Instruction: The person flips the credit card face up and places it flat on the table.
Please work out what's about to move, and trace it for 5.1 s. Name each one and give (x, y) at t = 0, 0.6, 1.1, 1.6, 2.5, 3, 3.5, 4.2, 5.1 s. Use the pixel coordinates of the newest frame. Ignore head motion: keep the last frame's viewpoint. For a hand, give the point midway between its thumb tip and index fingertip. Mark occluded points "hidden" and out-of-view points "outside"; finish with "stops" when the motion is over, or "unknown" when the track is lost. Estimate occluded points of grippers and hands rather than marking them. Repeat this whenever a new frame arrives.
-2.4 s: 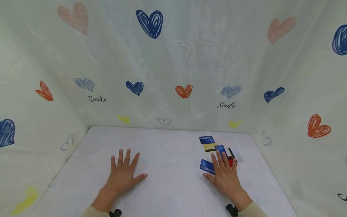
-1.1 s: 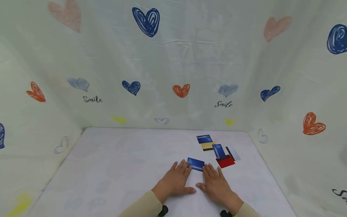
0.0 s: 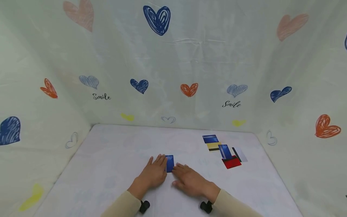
left hand: (165, 168) (174, 181) (169, 178) (167, 175) (164, 166) (164, 166) (165, 166) (164, 167) (166, 163)
right hand: (170, 178) (168, 164) (178, 175) (179, 172) (176, 166) stops

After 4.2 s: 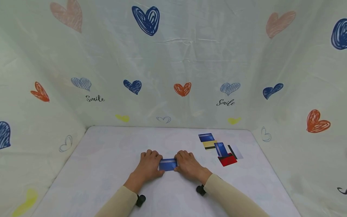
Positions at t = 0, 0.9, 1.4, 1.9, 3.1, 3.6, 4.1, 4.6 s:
blue credit card: (168, 165) (168, 162) (169, 161) (171, 161) (170, 159) (165, 159) (165, 159) (159, 157)
left hand: (160, 167) (161, 163) (165, 161) (170, 162) (168, 163) (160, 161) (157, 162) (150, 159)
right hand: (173, 166) (172, 165) (171, 165) (169, 166) (168, 164) (170, 162) (167, 161) (162, 159)

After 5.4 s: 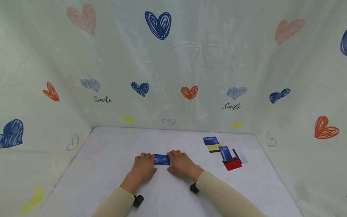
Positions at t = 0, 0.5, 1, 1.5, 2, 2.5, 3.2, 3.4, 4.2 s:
blue credit card: (162, 160) (160, 158) (151, 154) stops
blue credit card: (211, 140) (211, 140) (211, 140) (211, 140) (211, 140) (211, 140) (211, 141) (208, 142) (188, 150)
gold credit card with black stripe: (214, 148) (214, 148) (214, 148) (214, 148) (214, 148) (214, 148) (211, 149) (208, 149) (201, 149)
left hand: (153, 165) (160, 171) (150, 167) unknown
right hand: (166, 163) (163, 168) (153, 164) (152, 164) (153, 164) (181, 157) (207, 152) (204, 153) (192, 159)

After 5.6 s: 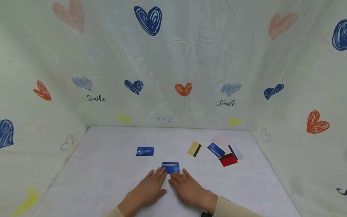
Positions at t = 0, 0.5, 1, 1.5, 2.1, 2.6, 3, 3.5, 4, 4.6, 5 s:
left hand: (165, 185) (161, 177) (161, 172) (161, 173) (160, 173) (160, 174) (160, 173) (163, 169) (165, 167) (166, 168) (159, 165)
right hand: (170, 188) (173, 173) (172, 172) (172, 172) (171, 171) (172, 172) (171, 171) (170, 170) (167, 168) (167, 168) (168, 165)

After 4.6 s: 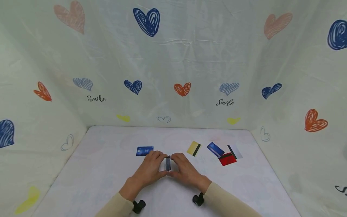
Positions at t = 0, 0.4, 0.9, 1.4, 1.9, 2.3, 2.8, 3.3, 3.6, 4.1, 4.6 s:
blue credit card: (168, 163) (164, 162) (163, 165) (162, 165) (163, 166) (163, 166) (155, 165) (144, 163) stops
left hand: (166, 167) (158, 164) (156, 167) (155, 167) (156, 168) (158, 177) (155, 180) (144, 178) stops
right hand: (167, 167) (168, 164) (166, 167) (166, 166) (168, 167) (168, 172) (158, 178) (148, 175) unknown

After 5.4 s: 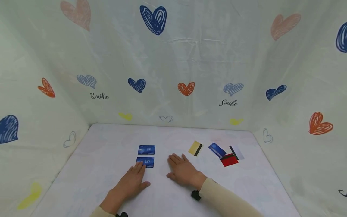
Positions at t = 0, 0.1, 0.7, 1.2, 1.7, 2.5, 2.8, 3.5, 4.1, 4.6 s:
gold credit card with black stripe: (196, 148) (196, 148) (195, 148) (183, 157) (177, 168) stops
right hand: (166, 169) (173, 165) (191, 157) (183, 166) (177, 179) (179, 172) stops

